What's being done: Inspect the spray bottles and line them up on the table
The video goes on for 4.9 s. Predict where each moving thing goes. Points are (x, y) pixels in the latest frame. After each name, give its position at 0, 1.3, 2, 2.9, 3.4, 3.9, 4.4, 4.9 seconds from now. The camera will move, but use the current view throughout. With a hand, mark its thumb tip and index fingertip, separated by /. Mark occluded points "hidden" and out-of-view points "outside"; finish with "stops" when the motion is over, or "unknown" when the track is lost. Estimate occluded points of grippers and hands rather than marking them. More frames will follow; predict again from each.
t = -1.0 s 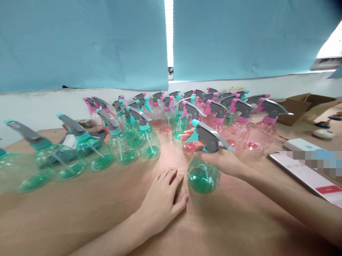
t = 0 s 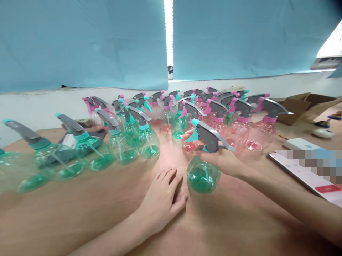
green spray bottle: (205, 164) (205, 166) (204, 165) (205, 166) (205, 166) (204, 166) (203, 166) (193, 163)
left hand: (185, 195)/(184, 176) (185, 194)/(185, 176) (185, 194)/(186, 176) (185, 194)/(184, 176) (185, 194)/(184, 175) (186, 195)/(186, 178) (186, 196)/(185, 181) (170, 204)/(173, 191)
right hand: (198, 154)/(189, 148) (192, 155)/(187, 151) (193, 155)/(187, 150) (197, 156)/(194, 149) (192, 154)/(189, 153) (190, 151)/(188, 149) (192, 161)/(199, 152) (184, 163)/(196, 160)

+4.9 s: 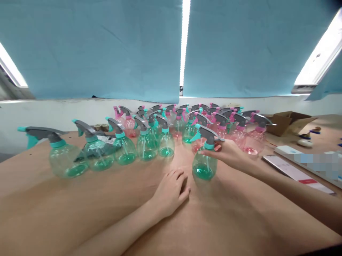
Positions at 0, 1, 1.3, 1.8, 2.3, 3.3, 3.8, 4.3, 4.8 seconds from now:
green spray bottle: (206, 156) (184, 139) (183, 138) stops
pink spray bottle: (200, 132) (200, 132) (200, 132) (200, 132) (200, 132) (217, 149) (224, 148) (220, 145) (224, 144)
left hand: (188, 188)/(190, 179) (186, 187)/(189, 179) (189, 192)/(189, 178) (189, 190)/(189, 179) (197, 200)/(189, 177) (203, 172)/(202, 164) stops
right hand: (201, 153)/(209, 153) (180, 131)/(184, 126) (177, 134)/(185, 124) (189, 150)/(194, 135) (210, 141)/(211, 140) (214, 153)/(217, 143) (215, 143)/(212, 131) (213, 140)/(205, 125) (217, 140)/(207, 126)

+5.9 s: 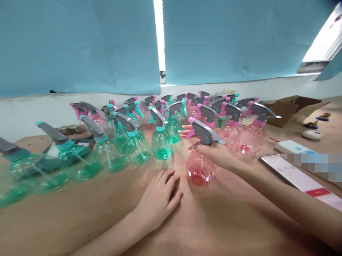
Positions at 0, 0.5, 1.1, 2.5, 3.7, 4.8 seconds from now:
pink spray bottle: (202, 156) (202, 156) (202, 156) (200, 168) (200, 166) (199, 165)
right hand: (193, 147)/(182, 133) (190, 147)/(181, 131) (192, 148)/(183, 136) (197, 160)/(193, 157) (190, 156)/(176, 140) (187, 153)/(178, 133)

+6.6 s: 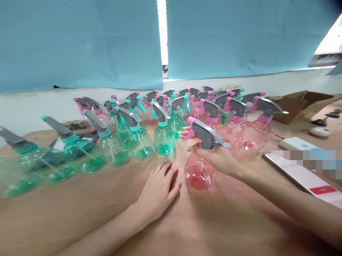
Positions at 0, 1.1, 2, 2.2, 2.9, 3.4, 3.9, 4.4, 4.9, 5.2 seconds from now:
right hand: (192, 149)/(183, 127) (192, 148)/(183, 124) (197, 150)/(199, 146) (197, 150)/(199, 146) (193, 148)/(184, 128) (195, 149)/(183, 124) (195, 149)/(183, 130) (196, 148)/(196, 142) (193, 148)/(184, 131) (187, 145)/(185, 124)

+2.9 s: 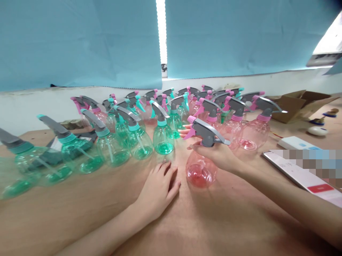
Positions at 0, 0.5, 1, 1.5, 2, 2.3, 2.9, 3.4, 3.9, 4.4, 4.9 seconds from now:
pink spray bottle: (203, 157) (203, 157) (203, 157) (204, 157) (202, 156) (202, 158) (200, 163) (192, 154) (181, 140) (183, 134) (185, 132)
right hand: (192, 147)/(184, 127) (194, 149)/(182, 124) (194, 148)/(182, 129) (196, 148)/(196, 142) (193, 147)/(183, 131) (186, 144)/(185, 123) (190, 162)/(189, 146) (193, 159)/(196, 142) (179, 142)/(184, 130) (181, 136)/(186, 123) (184, 135)/(188, 120)

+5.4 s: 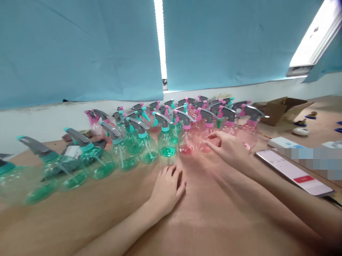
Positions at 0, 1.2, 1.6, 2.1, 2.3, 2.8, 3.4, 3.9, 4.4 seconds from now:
pink spray bottle: (208, 133) (214, 154) (214, 153) (212, 163) (207, 164) stops
right hand: (207, 141)/(207, 139) (211, 150)/(216, 138) (203, 145)/(202, 142) (200, 153)/(197, 138) (200, 154)/(188, 141) (198, 159)/(188, 153) (201, 155)/(195, 151) (196, 157)/(186, 150) (197, 156)/(189, 152)

